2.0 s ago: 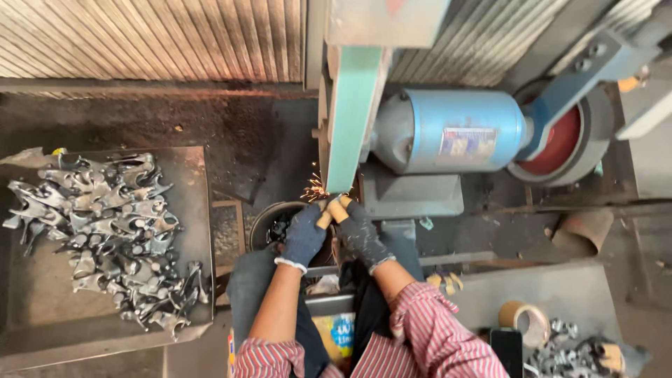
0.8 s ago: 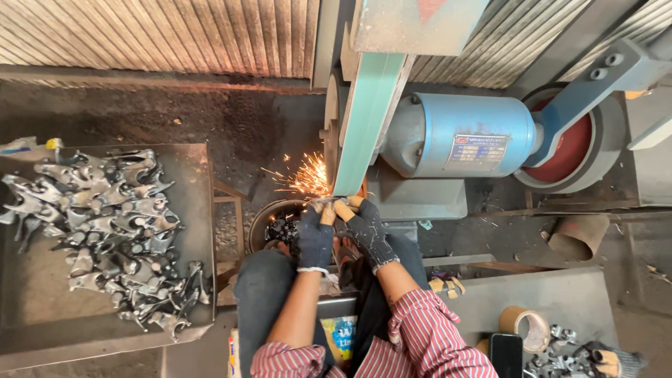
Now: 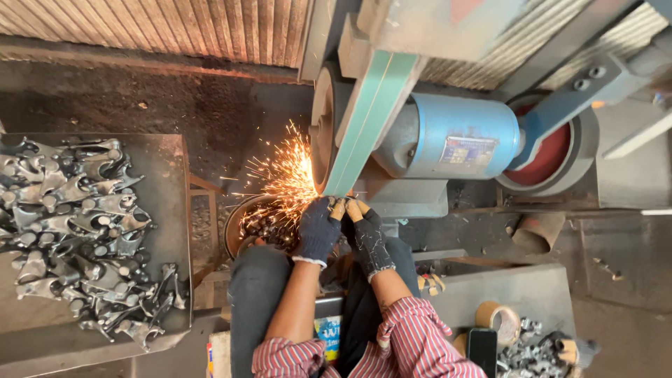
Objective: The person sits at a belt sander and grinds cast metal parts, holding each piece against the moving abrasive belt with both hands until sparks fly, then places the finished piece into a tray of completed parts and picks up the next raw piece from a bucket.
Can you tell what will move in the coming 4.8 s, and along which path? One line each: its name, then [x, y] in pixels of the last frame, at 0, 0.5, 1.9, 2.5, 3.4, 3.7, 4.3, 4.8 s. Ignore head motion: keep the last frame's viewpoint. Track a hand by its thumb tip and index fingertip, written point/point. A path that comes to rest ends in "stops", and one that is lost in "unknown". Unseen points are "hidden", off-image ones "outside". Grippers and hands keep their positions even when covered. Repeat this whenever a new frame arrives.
cast metal fork part: [340, 198] [335, 229] [336, 257] [325, 207] [313, 198] [338, 200] hidden hidden
cast metal fork part: [139, 332] [139, 332] [139, 332] [139, 332] [139, 332] [139, 332] [139, 332] [133, 319]
left hand: [342, 202]/[338, 199] [337, 252]/[336, 216] [350, 282]/[337, 234] [320, 215]/[324, 209] [313, 204]/[305, 201] [344, 212]/[338, 204] [234, 252]/[224, 241] [165, 311]/[124, 315]
right hand: [351, 201]/[343, 198] [337, 242]/[329, 225] [346, 258]/[327, 258] [322, 216]/[318, 204] [321, 204]/[321, 201] [349, 202]/[342, 202] [345, 226]/[343, 210] [291, 294]/[288, 266]

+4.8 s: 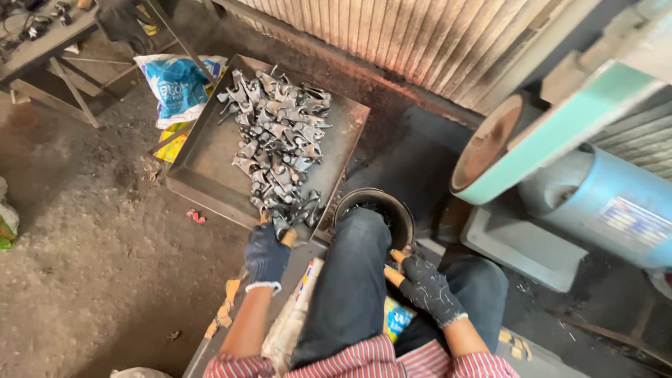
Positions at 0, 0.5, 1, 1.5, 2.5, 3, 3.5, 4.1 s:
cast metal fork part: [278, 223] [267, 220] [266, 216] [408, 246] [466, 220] [469, 221] [455, 217] [448, 212]
left hand: [295, 231]/[271, 218] [287, 215]/[258, 213] [279, 217]/[265, 207] [402, 258]/[398, 244] [459, 221]/[454, 219] [466, 228]/[466, 220] [446, 228]/[446, 223] [448, 221]/[437, 217]
right hand: [388, 273]/[395, 250] [388, 279]/[394, 257] [385, 277]/[390, 256] [416, 255]/[404, 246] [468, 223]/[462, 223] [481, 231]/[471, 225] [453, 225]/[448, 220] [461, 216]/[450, 208]

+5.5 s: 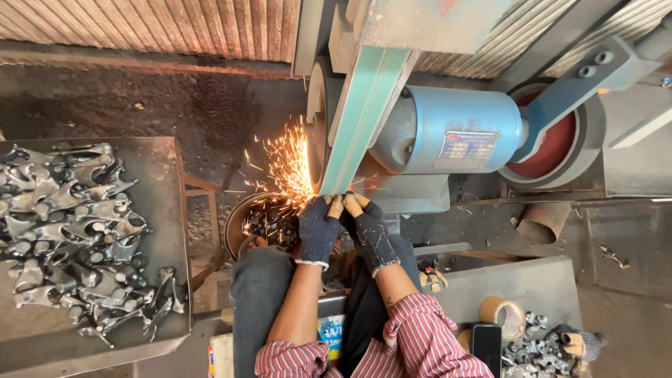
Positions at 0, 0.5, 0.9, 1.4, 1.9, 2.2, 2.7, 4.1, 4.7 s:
cast metal fork part: [339, 196] [325, 229] [326, 210] [326, 213] [335, 257] [328, 207] [324, 208] [340, 196] hidden
left hand: [341, 200]/[336, 197] [328, 251]/[325, 218] [318, 195]/[331, 194] [321, 214]/[330, 208] [351, 279]/[339, 238] [332, 218]/[335, 208] [322, 217]/[328, 205] [356, 200]/[354, 203] [145, 300]/[134, 295]
right hand: [348, 199]/[339, 195] [324, 241]/[326, 230] [323, 203]/[312, 201] [316, 224]/[314, 207] [343, 259]/[320, 252] [320, 233]/[316, 212] [314, 222]/[311, 209] [356, 180]/[347, 184] [276, 284]/[277, 254]

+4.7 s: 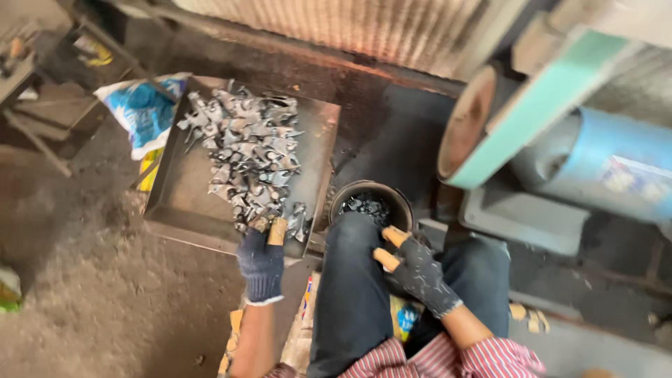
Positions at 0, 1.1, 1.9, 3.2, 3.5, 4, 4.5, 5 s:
cast metal fork part: [259, 224] [422, 200] [462, 203] [440, 204] [436, 199] [447, 199] [458, 204] [453, 224]
left hand: [284, 225]/[277, 219] [423, 208]/[422, 207] [465, 208]/[461, 205] [450, 211]/[442, 205] [439, 206]/[444, 202] [447, 199]/[444, 196] [457, 210]/[452, 208] [447, 248]/[451, 217]
right hand: [379, 255]/[387, 231] [435, 202]/[422, 201] [478, 211]/[468, 206] [450, 202]/[437, 205] [441, 200]/[435, 201] [454, 201]/[445, 199] [471, 219]/[461, 215] [453, 256]/[450, 216]

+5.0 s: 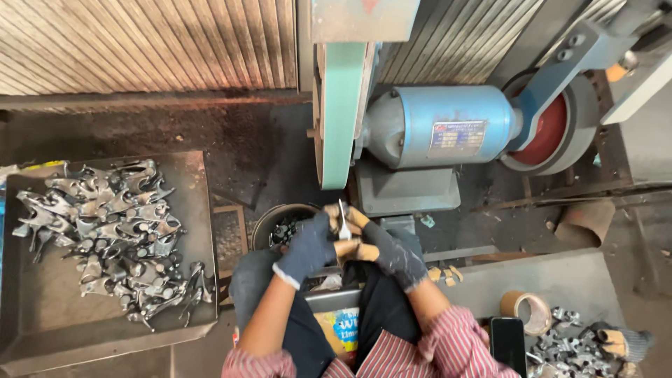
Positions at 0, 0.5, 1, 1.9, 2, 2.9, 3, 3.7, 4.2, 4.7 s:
cast metal fork part: [343, 223] [337, 222] [336, 235] [334, 209] [337, 222] [330, 199] [340, 196] hidden hidden hidden
cast metal fork part: [194, 294] [194, 294] [194, 294] [194, 294] [194, 294] [194, 294] [194, 294] [194, 294] [219, 245] [329, 236]
left hand: [349, 245]/[344, 215] [338, 234]/[339, 212] [337, 264]/[330, 224] [330, 209]/[341, 208] [334, 220]/[343, 215] [330, 202]/[327, 199] [338, 199]/[336, 198] [280, 236]/[270, 227] [242, 257]/[223, 236] [329, 248]/[330, 241]
right hand: [349, 252]/[337, 217] [341, 210]/[331, 217] [333, 251]/[330, 232] [333, 226]/[332, 219] [329, 231]/[328, 222] [333, 200]/[328, 201] [344, 200]/[338, 201] [352, 207]/[348, 200] [300, 267]/[300, 261] [344, 233]/[328, 231]

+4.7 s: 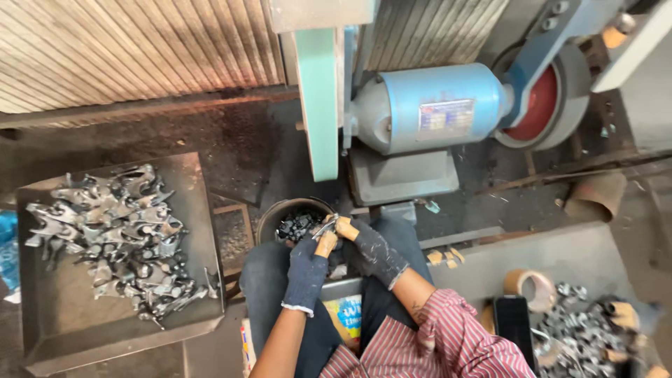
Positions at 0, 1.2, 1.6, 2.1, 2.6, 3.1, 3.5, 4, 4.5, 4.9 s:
cast metal fork part: [326, 226] [339, 189] [337, 202] [330, 189] [322, 190] [322, 194] [331, 188] [347, 186] [341, 215] [332, 195]
left hand: [328, 238]/[329, 231] [340, 191]/[339, 190] [349, 219]/[343, 213] [330, 202]/[327, 199] [330, 195]/[323, 193] [327, 199]/[329, 192] [331, 190]/[330, 187] [349, 191]/[347, 189] [345, 240]/[341, 218] [334, 207]/[338, 197]
right hand: [341, 222]/[325, 221] [349, 190]/[344, 189] [354, 216]/[361, 201] [327, 194]/[326, 194] [340, 185]/[326, 186] [328, 194]/[328, 194] [340, 191]/[335, 192] [363, 191]/[355, 192] [344, 237]/[345, 206] [324, 199]/[323, 199]

